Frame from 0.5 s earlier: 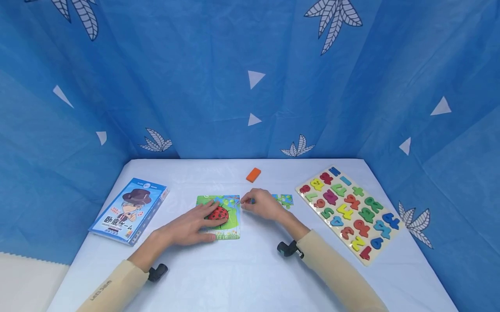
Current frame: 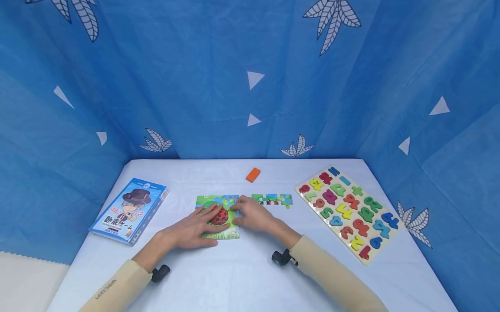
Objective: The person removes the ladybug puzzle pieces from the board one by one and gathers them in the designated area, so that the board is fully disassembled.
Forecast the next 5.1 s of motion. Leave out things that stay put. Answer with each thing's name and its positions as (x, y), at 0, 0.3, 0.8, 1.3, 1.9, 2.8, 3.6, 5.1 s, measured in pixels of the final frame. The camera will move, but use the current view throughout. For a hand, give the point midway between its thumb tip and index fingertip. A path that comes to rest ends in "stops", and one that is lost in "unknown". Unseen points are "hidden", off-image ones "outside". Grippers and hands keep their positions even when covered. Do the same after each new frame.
red and green edge puzzle piece: (230, 216) (230, 216) (229, 214) (229, 213) (229, 214) (246, 212) (274, 210) (287, 213)
right hand: (230, 217) (228, 218) (227, 217) (228, 214) (228, 215) (246, 208) (277, 208) (289, 210)

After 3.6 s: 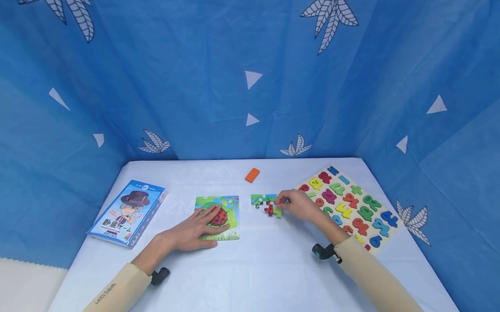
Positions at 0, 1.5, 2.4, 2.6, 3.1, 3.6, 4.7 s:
red and green edge puzzle piece: (273, 211) (286, 213) (287, 214) (287, 214) (288, 214) hidden (287, 214)
right hand: (276, 208) (288, 210) (289, 211) (289, 212) (289, 210) (264, 209) (217, 216)

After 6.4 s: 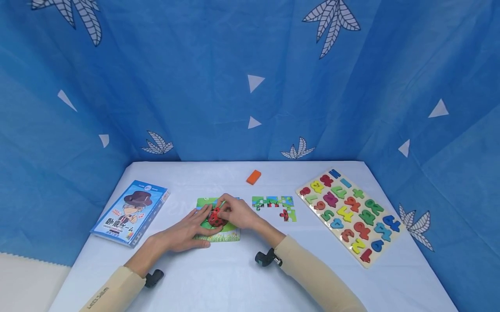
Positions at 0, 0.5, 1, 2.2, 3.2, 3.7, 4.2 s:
red spotted puzzle piece: (216, 214) (229, 210) (254, 206) (273, 213) stops
right hand: (216, 213) (230, 204) (254, 198) (272, 205) (271, 209) stops

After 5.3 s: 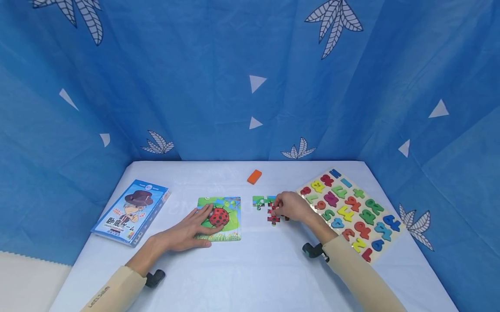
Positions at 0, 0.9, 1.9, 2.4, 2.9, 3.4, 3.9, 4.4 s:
right hand: (273, 213) (270, 209) (210, 221) (207, 220) (207, 218) (207, 217) (208, 217) (213, 211)

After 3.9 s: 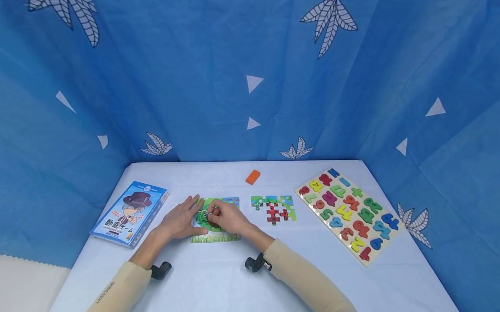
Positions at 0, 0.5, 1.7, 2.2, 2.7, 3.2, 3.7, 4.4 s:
green ladybug-face puzzle piece: (203, 216) (207, 211) (255, 213) (256, 214) (258, 215) (258, 215) (257, 215) hidden
right hand: (206, 218) (212, 212) (257, 211) (259, 213) (259, 213) (259, 214) (259, 213) (241, 222)

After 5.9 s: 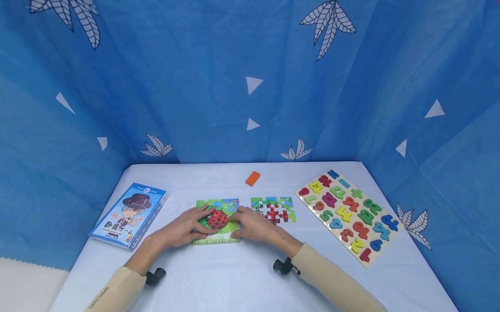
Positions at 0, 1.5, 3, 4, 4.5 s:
grass-patterned corner puzzle piece: (230, 236) (230, 235) (241, 222) (290, 229) (291, 230)
right hand: (227, 232) (228, 232) (242, 217) (289, 222) (290, 225)

